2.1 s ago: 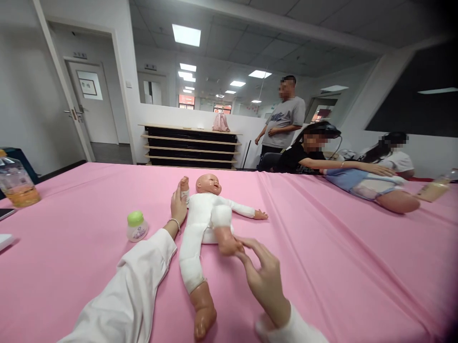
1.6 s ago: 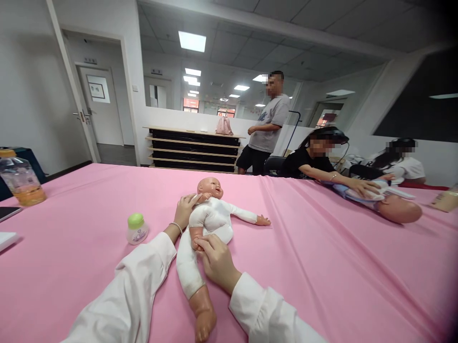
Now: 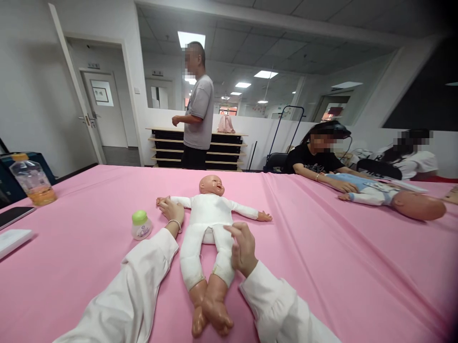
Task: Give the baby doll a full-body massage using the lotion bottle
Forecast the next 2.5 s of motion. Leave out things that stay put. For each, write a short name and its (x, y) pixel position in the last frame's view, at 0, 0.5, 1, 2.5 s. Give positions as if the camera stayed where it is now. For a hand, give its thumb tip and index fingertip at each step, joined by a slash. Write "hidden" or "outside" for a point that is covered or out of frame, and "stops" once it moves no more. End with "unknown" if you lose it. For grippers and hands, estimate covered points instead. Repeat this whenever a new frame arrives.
left hand: (177, 204)/(169, 198) (182, 225)/(183, 212) (198, 332)/(210, 320) (163, 280)/(167, 264)
right hand: (236, 245)/(224, 228) (243, 217)/(242, 214) (234, 214)/(230, 214) (262, 205)/(260, 200)

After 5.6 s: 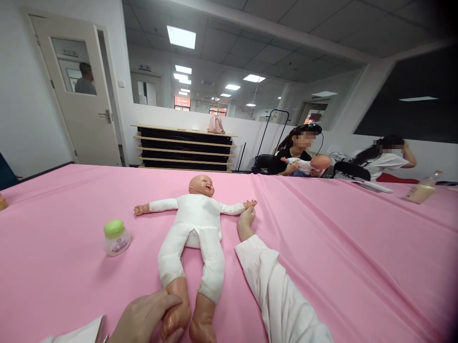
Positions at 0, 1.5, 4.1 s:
left hand: (179, 322)/(182, 305) (155, 291)/(160, 282) (162, 342)/(151, 341)
right hand: (252, 204)/(249, 200) (230, 210)/(230, 206) (249, 209)/(248, 207)

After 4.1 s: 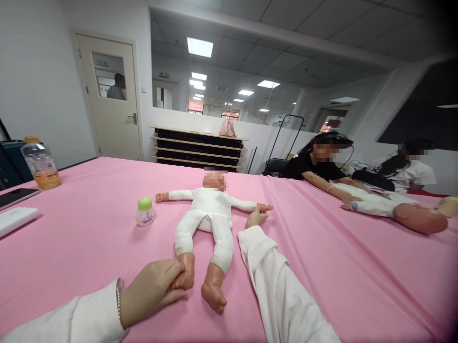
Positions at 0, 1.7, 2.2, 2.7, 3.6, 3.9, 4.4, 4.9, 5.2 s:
left hand: (184, 288)/(176, 285) (205, 257)/(210, 248) (212, 265)/(220, 256) (214, 269)/(217, 271) (200, 234)/(206, 237) (202, 237)/(207, 244) stops

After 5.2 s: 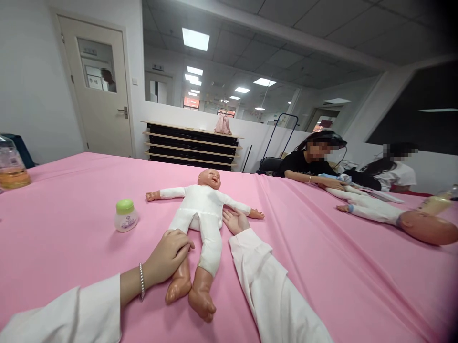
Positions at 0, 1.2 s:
right hand: (233, 207)/(229, 204) (254, 206)/(262, 204)

